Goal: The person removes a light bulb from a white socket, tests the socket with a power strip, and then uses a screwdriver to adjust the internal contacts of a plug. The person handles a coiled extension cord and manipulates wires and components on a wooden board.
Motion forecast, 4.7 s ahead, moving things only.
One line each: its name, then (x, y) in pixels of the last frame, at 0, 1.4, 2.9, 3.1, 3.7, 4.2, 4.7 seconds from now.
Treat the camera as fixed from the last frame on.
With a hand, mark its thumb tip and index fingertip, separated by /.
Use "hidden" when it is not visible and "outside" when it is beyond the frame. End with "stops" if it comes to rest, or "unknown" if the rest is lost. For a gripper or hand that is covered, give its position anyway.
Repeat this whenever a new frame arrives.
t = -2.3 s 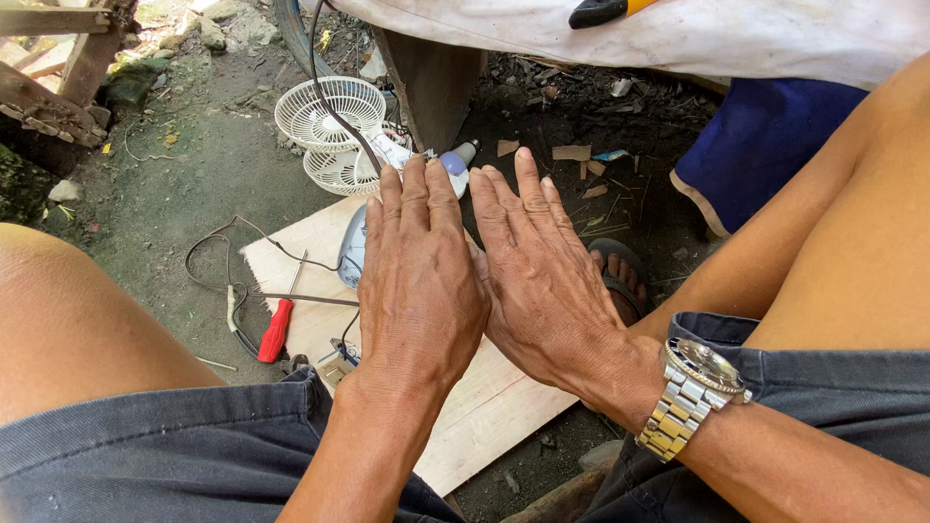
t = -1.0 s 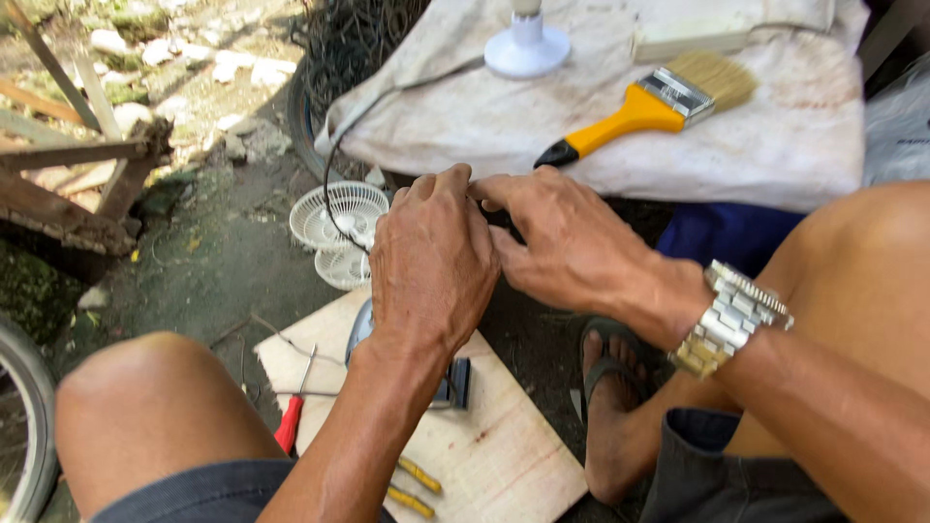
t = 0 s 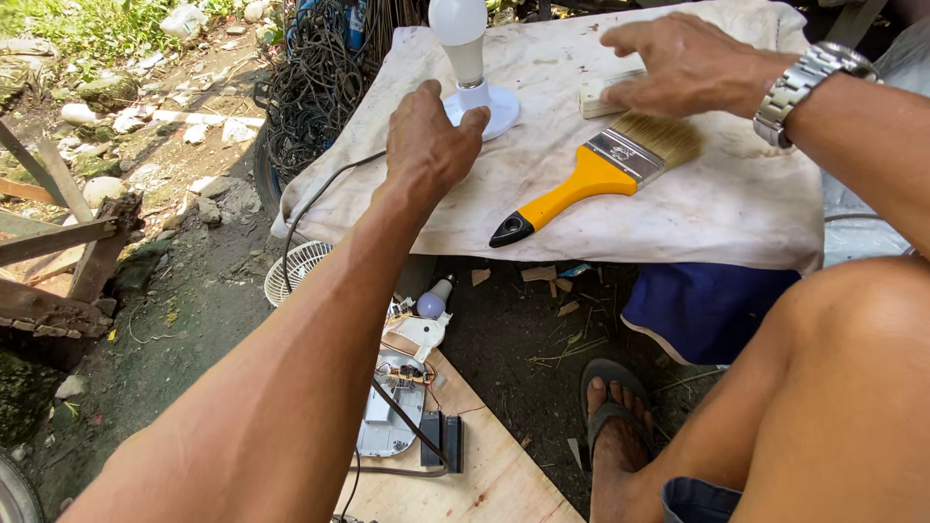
white light bulb: (459, 29) hidden (375, 387) (361, 385) (338, 393) (345, 378) (356, 338)
round white bulb socket: (484, 110) (367, 80) (386, 430) (379, 425) (362, 426) (372, 409) (404, 391)
white power strip: (607, 97) (503, 347) (459, 446) (456, 450) stops
black rectangular battery: (452, 443) (452, 443) (452, 443) (452, 443) (429, 410) (426, 380) hidden
left hand: (482, 113)/(433, 91) (331, 71)/(309, 54) (386, 425)/(365, 405) (378, 422)/(359, 402) (360, 423)/(340, 407) (369, 406)/(350, 391) (399, 379)/(387, 365)
right hand: (606, 98)/(608, 36) (491, 314)/(522, 338) (467, 418)/(476, 425) (467, 421)/(474, 423) (431, 404)/(456, 413) (434, 374)/(450, 373) (412, 406)/(419, 361)

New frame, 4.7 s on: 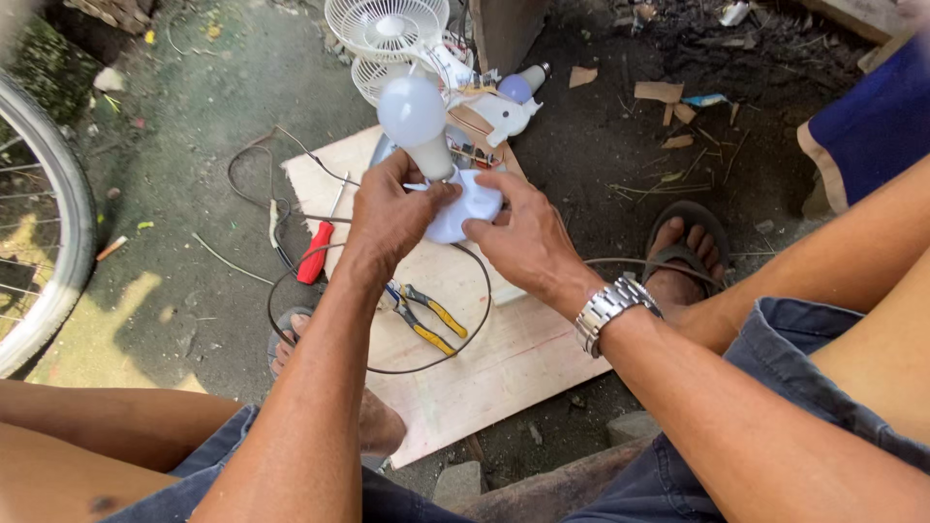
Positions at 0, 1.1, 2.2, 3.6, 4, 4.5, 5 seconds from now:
white light bulb: (414, 119) (438, 173) (435, 210) (425, 209) (434, 214) stops
round white bulb socket: (462, 206) (462, 254) (459, 273) stops
left hand: (454, 194)/(440, 176) (441, 170)/(390, 91) (456, 165)/(388, 204) (424, 165)/(387, 184) (450, 218)/(419, 168) (451, 215)/(420, 167) (456, 209)/(404, 181)
right hand: (467, 227)/(481, 179) (453, 255)/(469, 224) (453, 273)/(470, 239) stops

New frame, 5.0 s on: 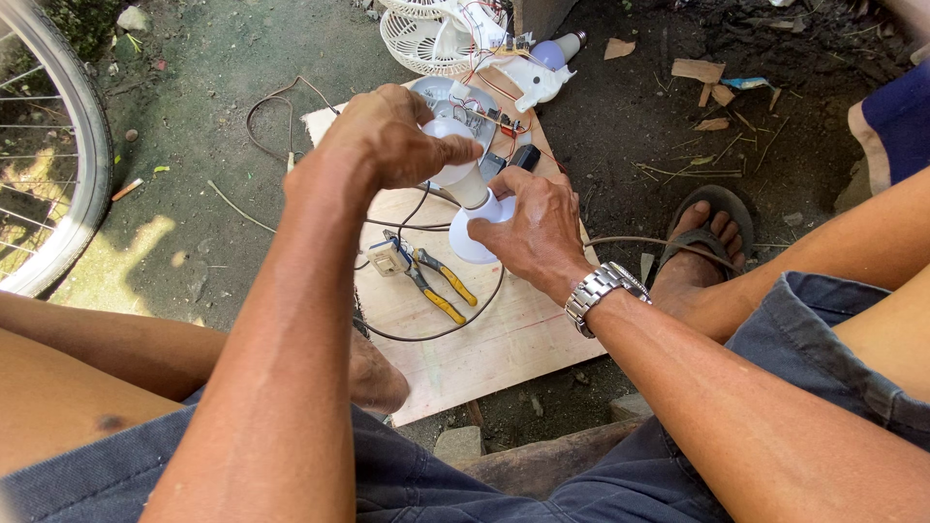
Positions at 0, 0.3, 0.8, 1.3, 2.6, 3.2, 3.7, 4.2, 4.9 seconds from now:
white light bulb: (455, 163) (454, 168) (453, 165) (462, 172) (364, 115) (422, 191) (447, 170) (433, 173) (395, 205)
round white bulb socket: (474, 232) (471, 233) (472, 225) (472, 233) (411, 159) (445, 239) (448, 233) (435, 219) (420, 206)
beige and blue switch box: (387, 257) (387, 257) (387, 257) (387, 257) (387, 257) (387, 257) (387, 257) (276, 166) (351, 164)
left hand: (481, 158)/(428, 128) (479, 155)/(423, 115) (481, 154)/(436, 87) (487, 163)/(438, 116) (380, 93)/(342, 111) (456, 167)/(424, 176) (399, 193)/(391, 187) (224, 108)/(226, 116) (339, 80)/(340, 102)
right hand: (471, 230)/(491, 197) (468, 229)/(487, 198) (469, 224)/(488, 190) (469, 230)/(487, 199) (537, 256)/(548, 219) (432, 225)/(447, 190) (441, 221)/(456, 188) (437, 215)/(453, 177) (416, 242)/(440, 190)

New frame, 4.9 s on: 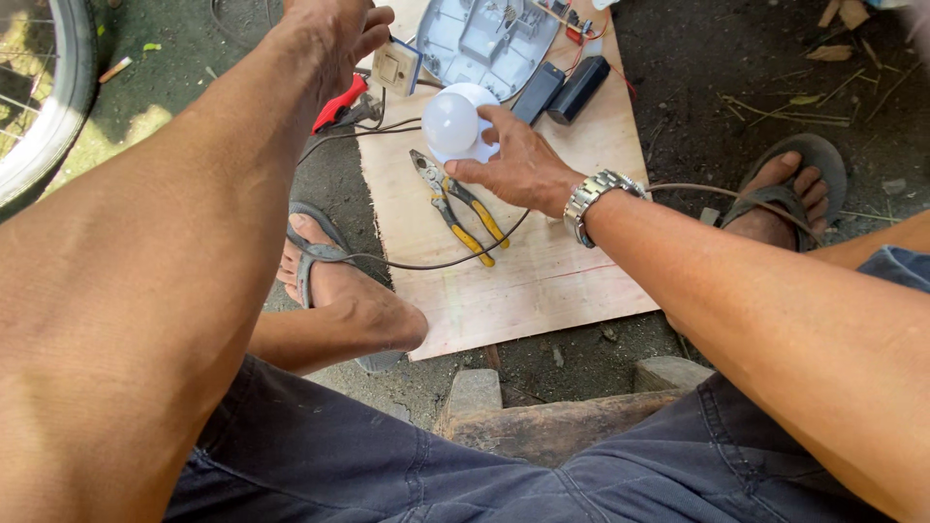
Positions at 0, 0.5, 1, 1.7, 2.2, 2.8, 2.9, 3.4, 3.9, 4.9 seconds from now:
white light bulb: (450, 122) (484, 113) stops
white power strip: (558, 209) (558, 209) (567, 203) (567, 222) (526, 194) (484, 197) (480, 194) (478, 201) (480, 217) (484, 219)
black plug with cord: (366, 108) (366, 108) (366, 108) (366, 108) (366, 108) (362, 87) (353, 91) (387, 139) (427, 194) (446, 198)
beige and blue switch box: (395, 65) (460, 64) stops
left hand: outside (281, 119)/(274, 119) (296, 122)/(279, 127) (326, 152)/(318, 160) (351, 130)/(346, 108) (352, 109)/(342, 110) (351, 106)/(342, 115) (350, 147)/(332, 144) (406, 198)/(398, 185) (428, 202)/(426, 197)
right hand: (452, 172)/(480, 113) (513, 159)/(526, 140) (577, 178)/(590, 158) (569, 240)/(597, 220) (535, 164)/(529, 226) (495, 171)/(489, 223) (492, 169)/(484, 218) (487, 179)/(478, 231) (495, 201)/(476, 229) (490, 204)/(473, 230)

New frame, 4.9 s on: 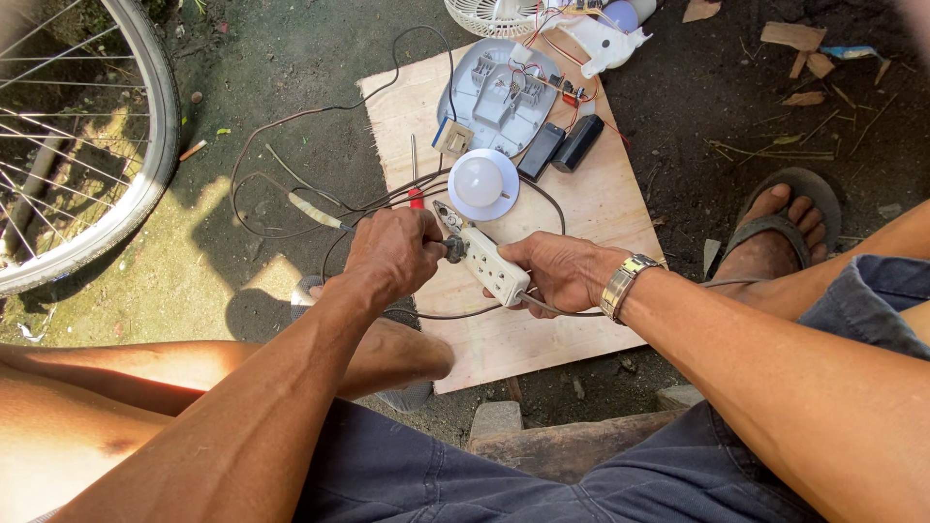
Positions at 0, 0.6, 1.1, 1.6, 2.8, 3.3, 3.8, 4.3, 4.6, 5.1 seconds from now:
white power strip: (491, 264) (490, 268) (496, 271) (485, 254) (471, 250) stops
beige and blue switch box: (452, 138) (452, 138) (452, 138) (452, 138) (452, 138) (452, 138) (452, 124) (450, 125) (452, 128) (438, 118)
left hand: (439, 251)/(439, 246) (450, 260)/(445, 251) (455, 264)/(452, 257) (426, 267)/(432, 261) (400, 228)/(404, 219) (405, 171)/(397, 174) (453, 153)/(420, 153) (439, 154)/(423, 146) (443, 154)/(421, 146) (428, 129)/(413, 131)
right hand: (497, 250)/(483, 274) (494, 244)/(488, 266) (502, 255)/(503, 274) (540, 246)/(548, 247) (555, 199)/(559, 195) (553, 168)/(556, 170) (540, 240)/(544, 234) (536, 253)/(543, 243) (537, 278)/(538, 283) (514, 347)/(542, 354)

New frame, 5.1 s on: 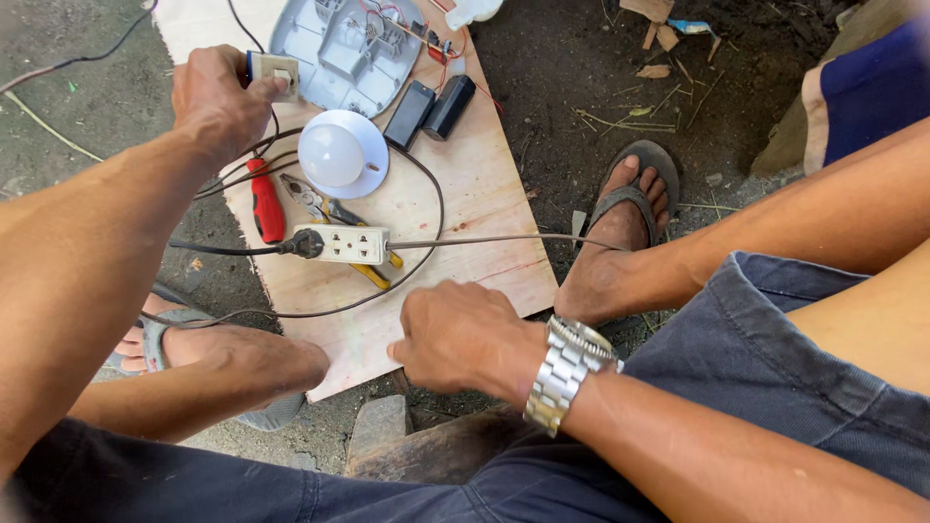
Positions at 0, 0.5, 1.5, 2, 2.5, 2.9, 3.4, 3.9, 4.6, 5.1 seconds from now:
white power strip: (341, 244) (341, 244) (341, 244) (341, 244) (341, 244) (341, 244) (341, 244) (341, 244) (341, 244) (352, 225)
beige and blue switch box: (273, 76) (265, 58) (281, 57) (281, 59) (275, 56) (275, 56) (278, 56) (277, 61) (283, 59) (289, 56)
left hand: (282, 81)/(262, 82) (271, 68)/(233, 58) (288, 55)/(237, 30) (285, 55)/(243, 37) (281, 73)/(232, 29) (272, 74)/(233, 27) (283, 64)/(234, 31) (282, 65)/(234, 33) (291, 67)/(234, 30) (282, 71)/(234, 23)
right hand: (398, 348)/(429, 349) (392, 318)/(436, 335) (386, 333)/(422, 343) (390, 338)/(425, 347) (391, 356)/(426, 359) (395, 359)/(428, 361) (392, 361)/(425, 365) (384, 341)/(423, 349) (432, 204)/(442, 202) (424, 218)/(432, 218)

